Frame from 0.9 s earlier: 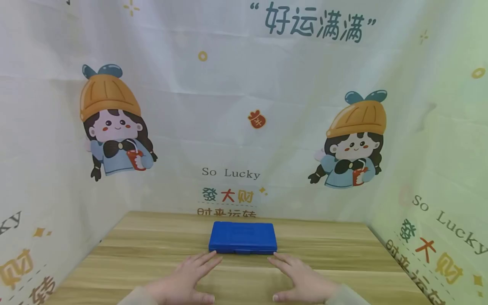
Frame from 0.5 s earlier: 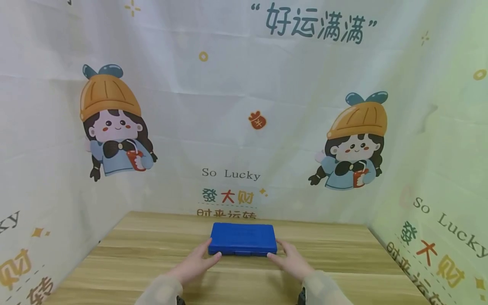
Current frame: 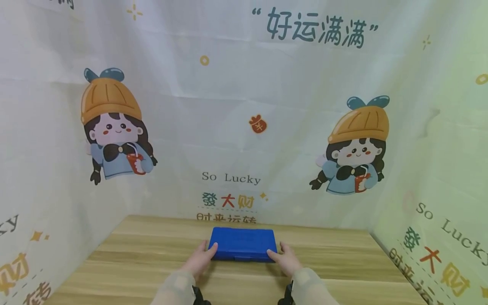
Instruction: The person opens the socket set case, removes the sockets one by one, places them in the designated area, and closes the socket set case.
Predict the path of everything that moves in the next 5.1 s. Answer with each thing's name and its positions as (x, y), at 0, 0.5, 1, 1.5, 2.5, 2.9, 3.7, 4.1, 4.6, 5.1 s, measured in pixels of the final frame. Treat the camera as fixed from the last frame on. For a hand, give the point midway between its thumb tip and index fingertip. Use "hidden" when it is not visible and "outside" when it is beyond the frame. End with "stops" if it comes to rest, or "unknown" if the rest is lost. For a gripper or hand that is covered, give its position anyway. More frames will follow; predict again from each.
blue socket set case: (242, 244) (243, 244) (241, 250) (241, 258) (238, 269) stops
left hand: (209, 234) (211, 237) (210, 246) (206, 255) (201, 268) (201, 270) (222, 267) stops
right hand: (267, 239) (263, 240) (264, 248) (266, 256) (265, 267) (264, 269) (267, 266) (239, 283) (235, 277) (234, 281)

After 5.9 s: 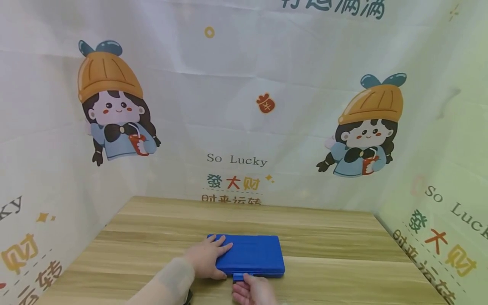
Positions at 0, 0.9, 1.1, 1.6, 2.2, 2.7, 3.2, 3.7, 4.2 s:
right hand: (236, 267) (241, 269) (249, 254) (249, 256) (249, 252) (250, 246) (250, 233) (250, 229) (257, 215)

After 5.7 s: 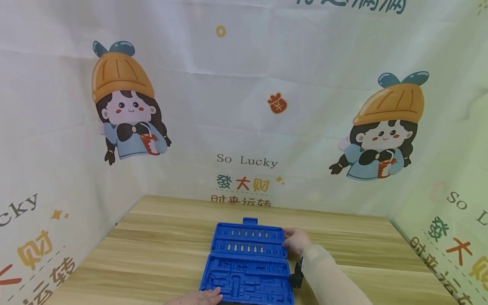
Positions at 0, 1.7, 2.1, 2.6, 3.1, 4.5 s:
left hand: (214, 297) (227, 266) stops

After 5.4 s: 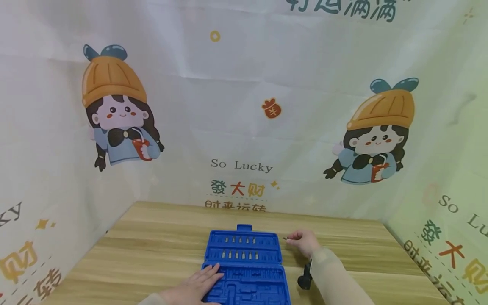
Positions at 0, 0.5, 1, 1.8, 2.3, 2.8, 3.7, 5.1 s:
left hand: (218, 278) (216, 279) (216, 280) (217, 282) (219, 286) stops
right hand: (279, 235) (280, 239) (281, 240) (281, 240) (267, 223) (248, 234) (247, 236) (248, 229)

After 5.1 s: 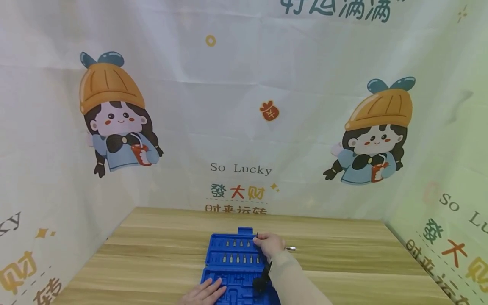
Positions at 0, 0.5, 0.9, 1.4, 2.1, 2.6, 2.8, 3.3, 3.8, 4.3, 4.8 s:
silver bit socket: (257, 237) (264, 231) (282, 234) (293, 250) stops
right hand: (249, 232) (256, 228) (273, 230) (283, 244) (284, 247) (284, 246) (282, 241) (251, 230) (243, 238) stops

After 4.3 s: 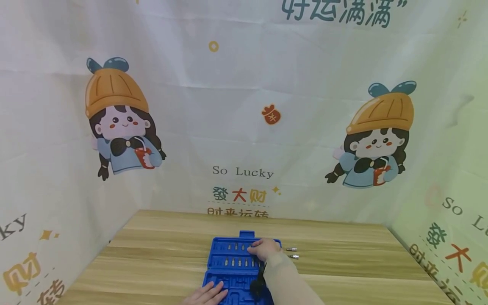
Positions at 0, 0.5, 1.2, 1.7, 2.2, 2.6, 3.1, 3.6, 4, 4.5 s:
silver bit socket: (250, 247) (251, 245) (251, 243) (252, 239) (261, 235) (277, 242) (294, 254) (293, 261) (293, 258) (292, 253)
right hand: (244, 241) (244, 239) (244, 237) (244, 234) (253, 231) (268, 236) (284, 248) (286, 253) (285, 251) (285, 248)

